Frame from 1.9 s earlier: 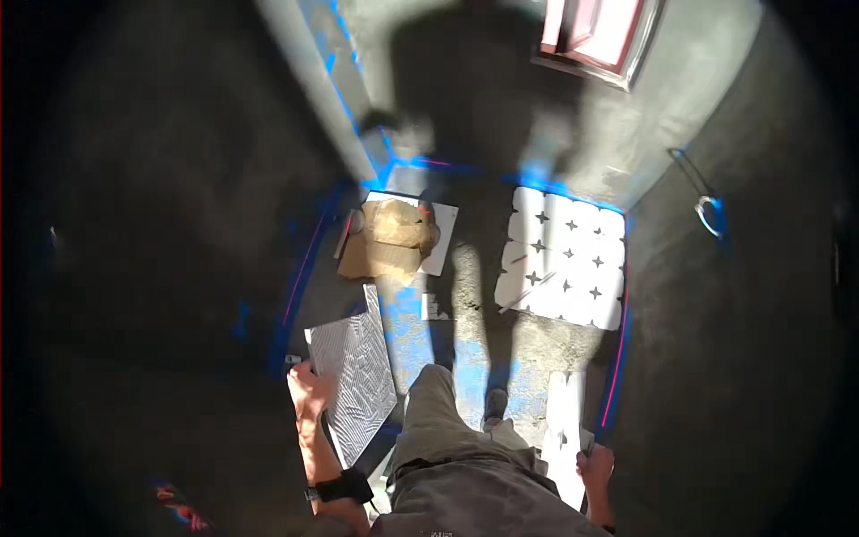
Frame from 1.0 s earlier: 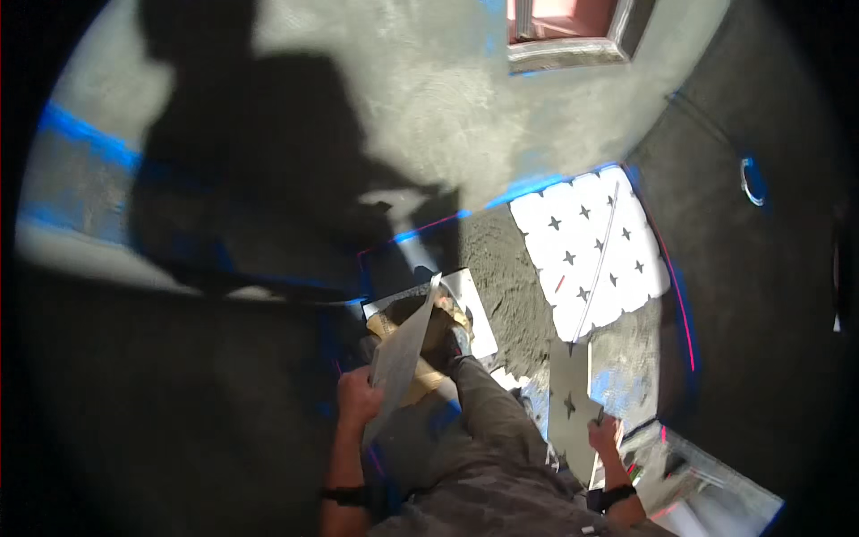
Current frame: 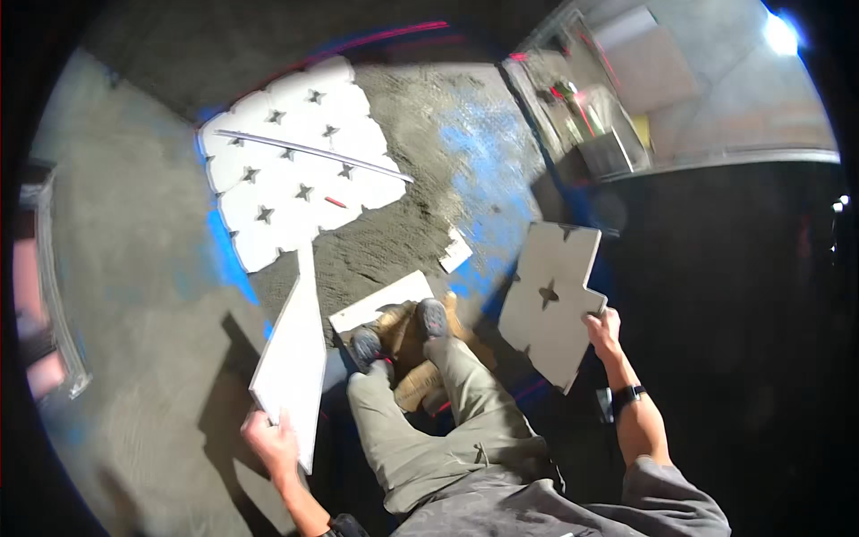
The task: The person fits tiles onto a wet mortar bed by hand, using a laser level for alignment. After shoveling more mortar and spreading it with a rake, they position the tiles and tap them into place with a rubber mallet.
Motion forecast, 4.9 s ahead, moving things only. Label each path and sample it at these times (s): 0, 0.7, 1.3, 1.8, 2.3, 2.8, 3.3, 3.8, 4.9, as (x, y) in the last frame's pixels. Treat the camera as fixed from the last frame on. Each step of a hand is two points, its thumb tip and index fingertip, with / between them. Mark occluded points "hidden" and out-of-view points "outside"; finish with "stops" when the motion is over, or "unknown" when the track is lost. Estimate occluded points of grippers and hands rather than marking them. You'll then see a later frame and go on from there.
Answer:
white star-patterned tile with long shallow cutout: (293, 360) (340, 260) (322, 251) (318, 266) (315, 279) (364, 309) (354, 309) (341, 300) (350, 299)
white star-patterned tile with corner notch: (550, 295) (545, 315) (499, 271) (480, 275) (480, 280) (476, 273) stops
left hand: (282, 411)/(273, 420) (316, 283)/(303, 282) (302, 281)/(289, 282) unknown
right hand: (586, 318)/(586, 317) (564, 330)/(565, 330) (520, 301)/(519, 299) (498, 304)/(498, 304) (486, 313)/(486, 315) (434, 261)/(417, 274) (399, 280)/(402, 284) (393, 269)/(401, 270) (391, 266)/(395, 264)

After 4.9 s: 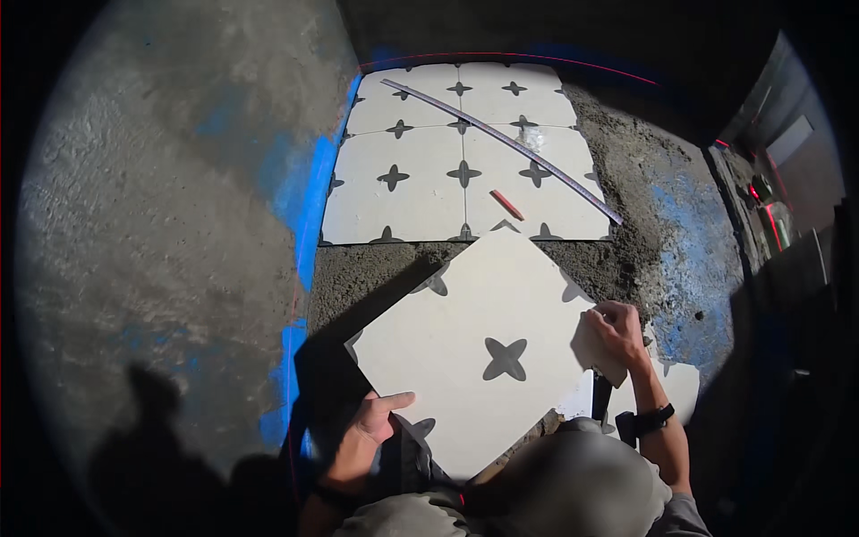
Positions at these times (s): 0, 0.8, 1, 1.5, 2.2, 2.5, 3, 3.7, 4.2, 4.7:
white star-patterned tile with long shallow cutout: (476, 346) (516, 317) (532, 304) (519, 301) (528, 301) (550, 305) (569, 304) (561, 296) stops
white star-patterned tile with corner notch: (674, 389) (674, 389) (674, 389) (674, 389) (639, 404) (644, 409) (683, 433) (698, 439) stops
left hand: (411, 398)/(414, 371) (434, 318)/(441, 314) (450, 290)/(457, 295) (434, 285)/(438, 291) (445, 285)/(454, 291) (467, 282)/(471, 293) (495, 278)/(496, 293) (492, 268)/(490, 284) (487, 270)/(478, 286) (487, 280)/(482, 292)
right hand: (592, 314)/(595, 317) (609, 348)/(606, 355) (617, 342)/(614, 345) (653, 339)/(648, 337) (669, 430)/(663, 444) (678, 440)/(666, 448) (695, 453)/(682, 458) (706, 464)/(692, 470) (711, 464)/(698, 469) (724, 443)/(711, 450)

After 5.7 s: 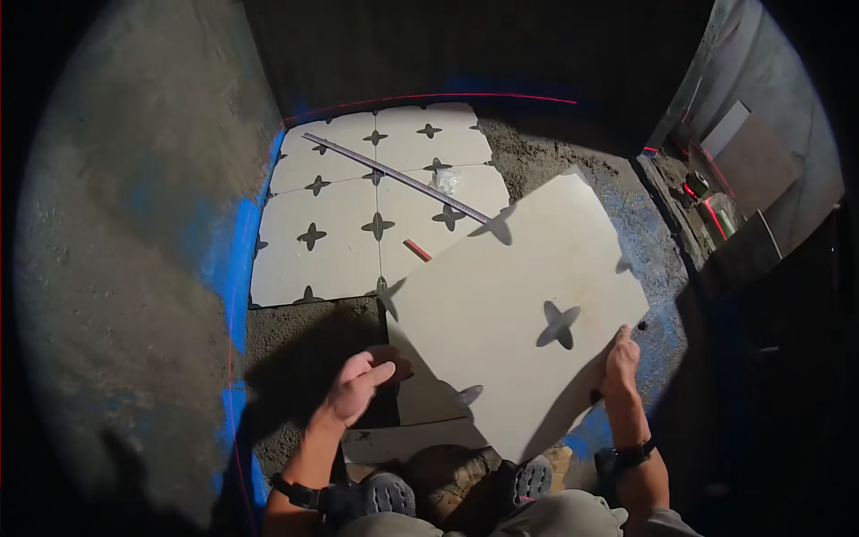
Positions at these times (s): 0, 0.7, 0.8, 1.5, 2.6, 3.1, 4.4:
white star-patterned tile with corner notch: (530, 320) (322, 349) (318, 352) (305, 384) (312, 379) (306, 384) (295, 370)
left hand: (391, 364)/(401, 354) (241, 367)/(257, 378) (237, 370)/(251, 381) (239, 378)/(250, 397) (221, 444)/(247, 427) (266, 453)/(275, 445) (251, 432)/(262, 427)
right hand: (626, 325)/(605, 335) (426, 365)/(421, 380) (417, 370)/(413, 385) (384, 424)/(378, 432) (412, 343)/(410, 363) (372, 342)/(377, 361) (360, 342)/(369, 360)

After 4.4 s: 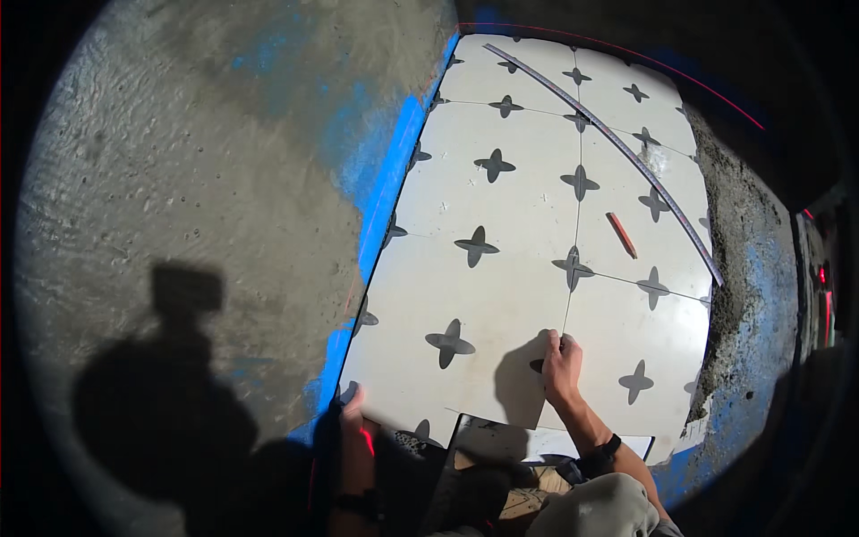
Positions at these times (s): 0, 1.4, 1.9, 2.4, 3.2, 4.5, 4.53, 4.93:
white star-patterned tile with corner notch: (454, 336) (446, 327) (458, 336) (461, 333) (464, 321) (457, 331) stops
left hand: (362, 391)/(376, 386) (361, 391)/(364, 393) (451, 383)/(437, 367) (516, 375)/(504, 339) (515, 367)/(515, 330) (598, 365)/(601, 328) stops
right hand: (553, 330)/(552, 351) (680, 399)/(679, 400) (694, 426)/(695, 429) (670, 400)/(676, 392) (530, 355)/(525, 317) (702, 402)/(689, 419) stops

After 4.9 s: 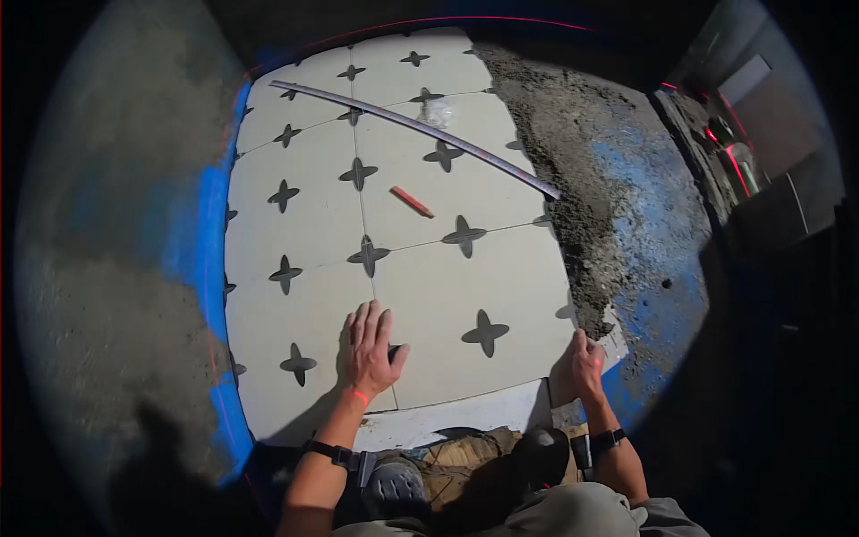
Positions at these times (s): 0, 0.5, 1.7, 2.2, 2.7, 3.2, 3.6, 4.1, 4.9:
white star-patterned tile with long shallow cutout: (476, 317) (478, 314) (481, 320) (484, 316) (484, 321) (488, 325) (490, 325) (491, 326) (496, 321)
left hand: (405, 347)/(388, 312) (409, 345)/(394, 311) (375, 346)/(364, 328) (387, 386)/(375, 354) (381, 330)/(365, 296) (377, 305)/(365, 273) (365, 286)/(353, 260) (363, 276)/(353, 253) (363, 297)/(357, 275)
right hand: (581, 330)/(575, 352) (583, 328)/(578, 349) (592, 342)/(590, 360) (574, 348)/(571, 353) (569, 340)/(569, 356) (569, 333)/(568, 351) (569, 331)/(568, 346) (567, 334)/(566, 349) (566, 348)/(564, 355)

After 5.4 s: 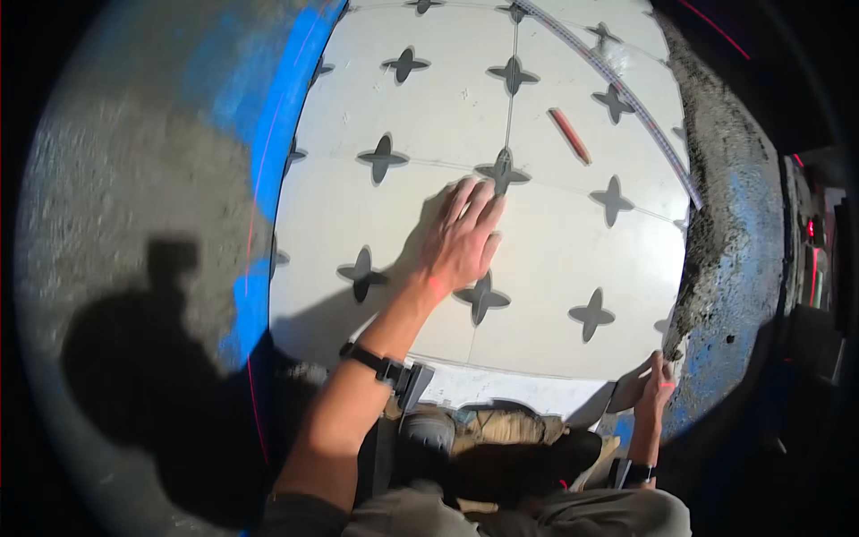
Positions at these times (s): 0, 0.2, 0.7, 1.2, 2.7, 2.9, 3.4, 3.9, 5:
left hand: (497, 233)/(501, 199) (501, 226)/(504, 191) (503, 209)/(505, 175) unknown
right hand: (660, 353)/(650, 365) (662, 347)/(653, 363) (664, 332)/(655, 348) (660, 334)/(655, 354) (663, 340)/(660, 353) (663, 340)/(659, 354) (664, 339)/(658, 354) (656, 347)/(649, 363) (651, 357)/(650, 369)

